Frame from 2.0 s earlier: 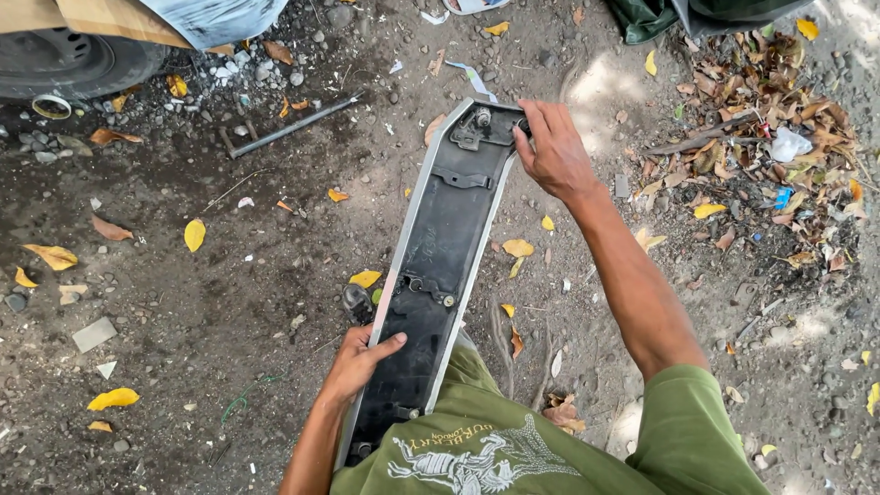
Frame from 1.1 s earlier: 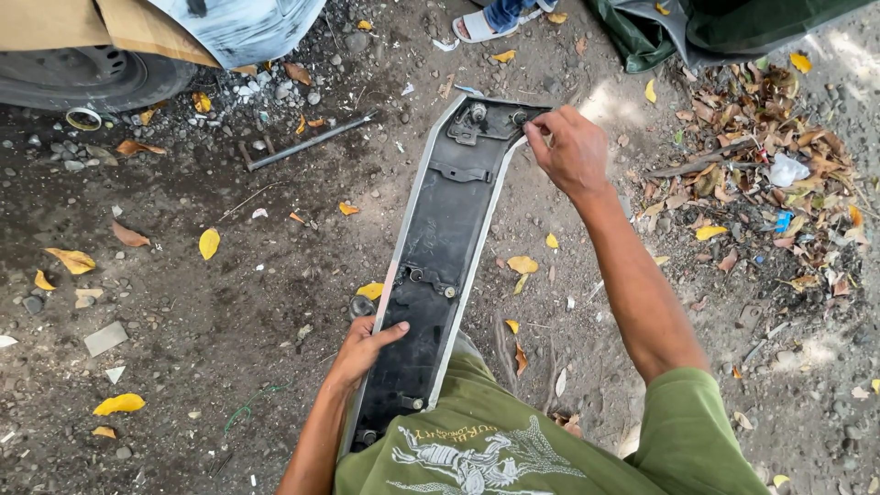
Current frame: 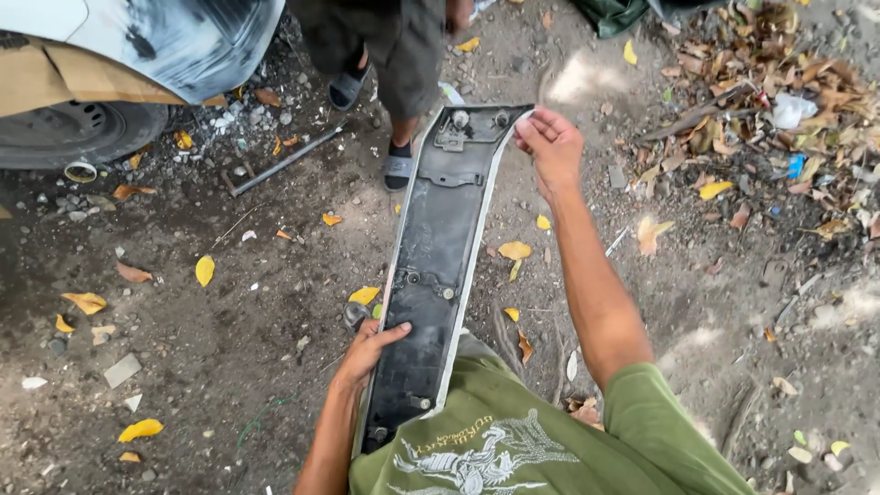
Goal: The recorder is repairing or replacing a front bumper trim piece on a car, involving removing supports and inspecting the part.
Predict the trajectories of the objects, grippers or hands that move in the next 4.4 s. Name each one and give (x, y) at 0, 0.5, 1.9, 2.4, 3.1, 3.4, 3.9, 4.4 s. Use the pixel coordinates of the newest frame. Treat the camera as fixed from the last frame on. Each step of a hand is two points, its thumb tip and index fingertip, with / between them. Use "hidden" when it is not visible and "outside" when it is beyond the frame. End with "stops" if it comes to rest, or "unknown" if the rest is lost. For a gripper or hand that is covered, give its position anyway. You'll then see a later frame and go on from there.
long black bumper trim with silver edge: (417, 344) (429, 340) (445, 321) (465, 298) (416, 324) (408, 345) (399, 349) (389, 344)
left hand: (406, 329)/(411, 332) (418, 323)/(424, 322) (401, 360)/(407, 364) (354, 369)/(372, 353) (347, 376)/(393, 370) (339, 402)/(386, 392) (369, 405)/(367, 403) (384, 397)/(384, 394)
right hand: (525, 120)/(536, 101) (543, 103)/(535, 108) (501, 294)/(487, 296) (564, 270)/(544, 282) (525, 270)/(519, 287) (462, 355)/(449, 309) (413, 341)/(435, 338) (410, 333)/(422, 326)

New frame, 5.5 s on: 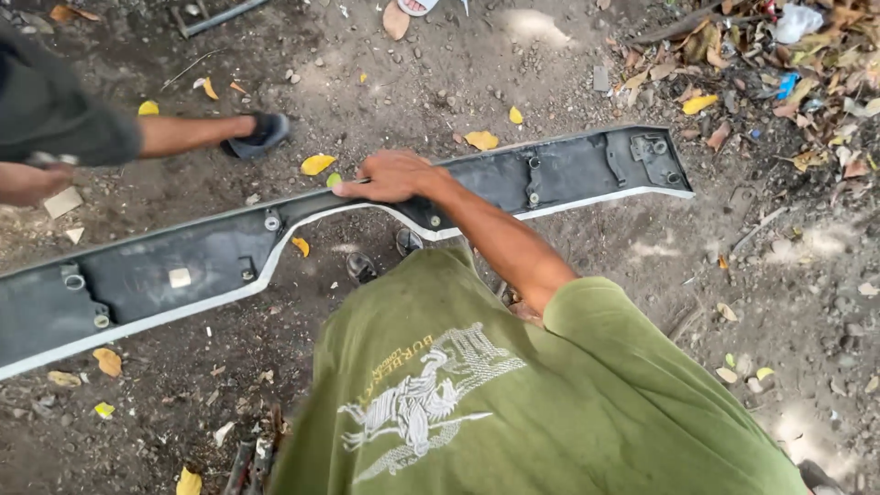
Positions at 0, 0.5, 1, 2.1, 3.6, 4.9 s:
right hand: (340, 194)/(379, 199) (342, 203)/(379, 207) (347, 186)/(372, 189) (341, 184)/(383, 195) (348, 197)/(385, 209) (375, 187)/(414, 195)

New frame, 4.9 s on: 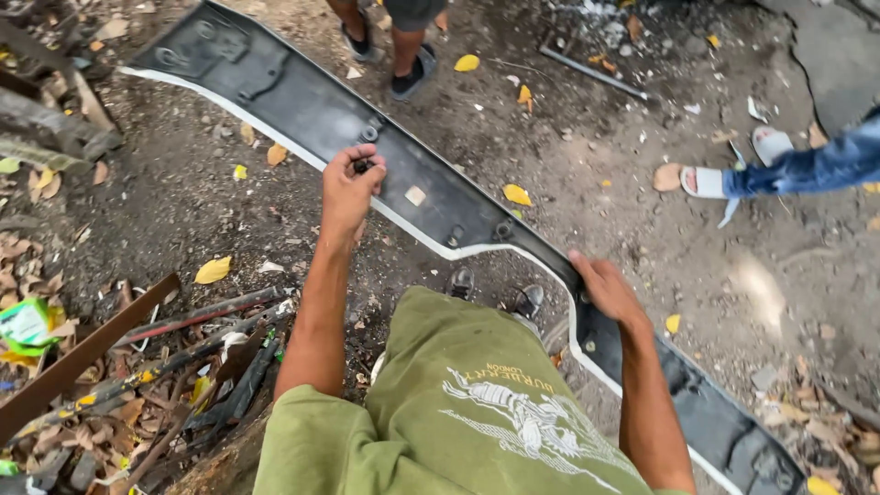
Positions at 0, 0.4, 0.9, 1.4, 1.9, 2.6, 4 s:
long black bumper trim with silver edge: (536, 247) (539, 263) (541, 277) (540, 275) (539, 277) (541, 278) (534, 277)
left hand: (386, 166)/(373, 149) (363, 155)/(364, 152) (386, 168)/(378, 156) (398, 162)/(388, 146) (400, 161)/(394, 136) (395, 160)/(387, 137) (480, 251)/(477, 251)
right hand: (576, 257)/(587, 287) (583, 277)/(598, 311) (577, 285)/(580, 313) (579, 286)/(579, 319) (577, 291)/(573, 319) (577, 291)/(570, 320) (552, 279)/(541, 292)

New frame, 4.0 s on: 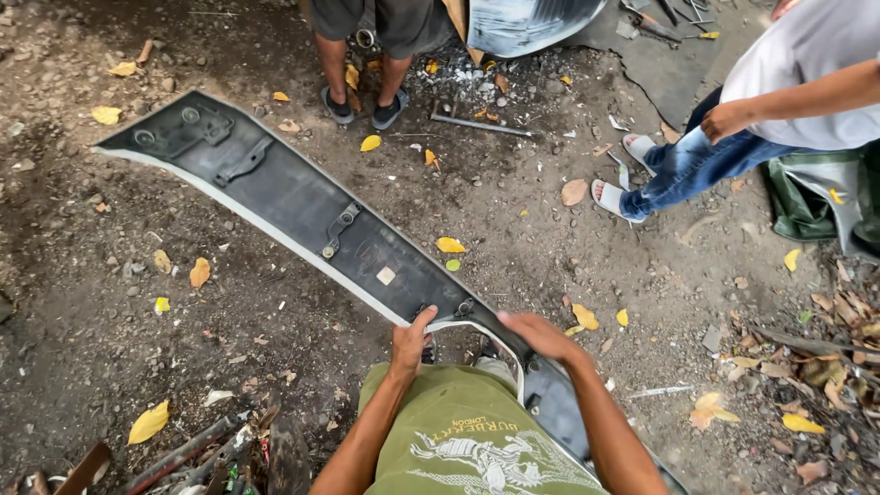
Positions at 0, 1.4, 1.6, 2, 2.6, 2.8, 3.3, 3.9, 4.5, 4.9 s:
left hand: (432, 310)/(430, 311) (283, 233)/(281, 218) (246, 219)/(248, 214) (262, 218)/(246, 210) (262, 212)/(253, 204) (263, 217)/(256, 205) (245, 219)/(251, 196) (270, 220)/(240, 198) (283, 214)/(249, 209) (276, 216)/(250, 207)
right hand: (504, 315)/(500, 330) (485, 294)/(511, 315) (489, 295)/(513, 318) (490, 299)/(520, 324) (494, 304)/(520, 328) (492, 305)/(521, 329) (497, 299)/(523, 321) (497, 297)/(521, 326) (500, 296)/(523, 327) (502, 296)/(529, 321)

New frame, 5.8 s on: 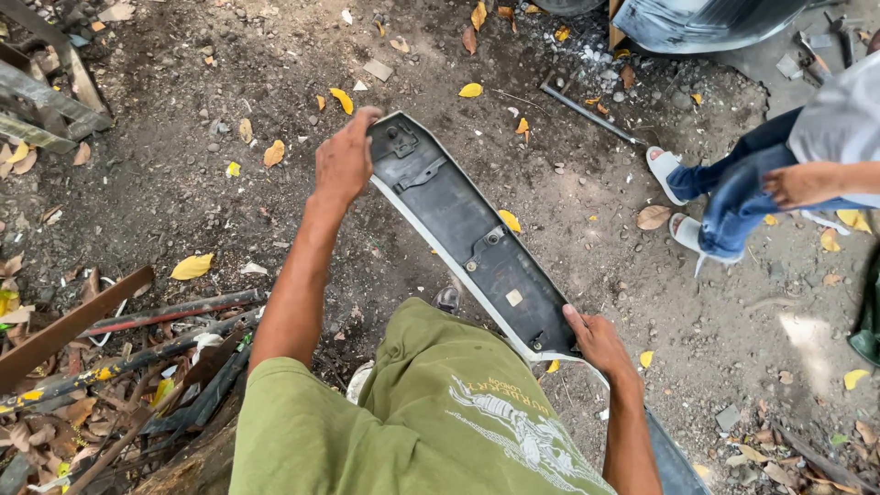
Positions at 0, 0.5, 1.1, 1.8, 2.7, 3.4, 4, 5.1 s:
long black bumper trim with silver edge: (553, 323) (546, 307) (543, 310) (552, 311) (556, 300) (556, 300) (553, 298) (542, 290)
left hand: (376, 142)/(373, 116) (321, 199)/(319, 185) (305, 209)/(294, 193) (309, 208)/(313, 195) (321, 185)/(309, 179) (316, 185)/(296, 162) (322, 193)/(297, 173) (327, 199)/(285, 179)
right hand: (566, 308)/(576, 344) (562, 289)/(572, 316) (559, 285)/(579, 307) (565, 283)/(586, 312) (573, 273)/(589, 300) (572, 271)/(591, 298) (568, 270)/(585, 296) (550, 264)/(575, 284)

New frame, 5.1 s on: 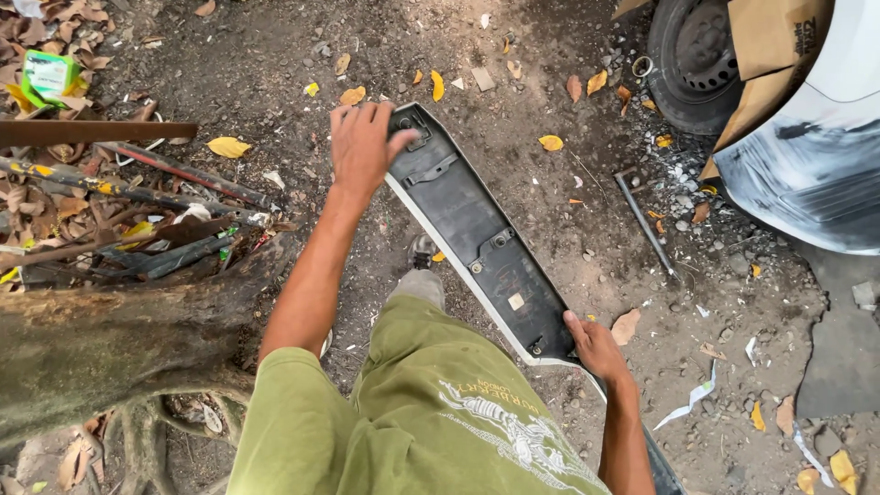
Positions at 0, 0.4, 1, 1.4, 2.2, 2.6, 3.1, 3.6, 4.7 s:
long black bumper trim with silver edge: (553, 330) (549, 300) (533, 200) (518, 130) outside outside outside outside (281, 10)
left hand: (416, 146)/(392, 109) (420, 139)/(389, 86) (402, 100)/(385, 85) (475, 109)/(494, 121) (484, 44)/(482, 43) outside outside outside outside
right hand: (568, 315)/(579, 346) (562, 276)/(570, 301) (525, 160)/(539, 196) (479, 56)/(474, 85) outside outside outside outside outside

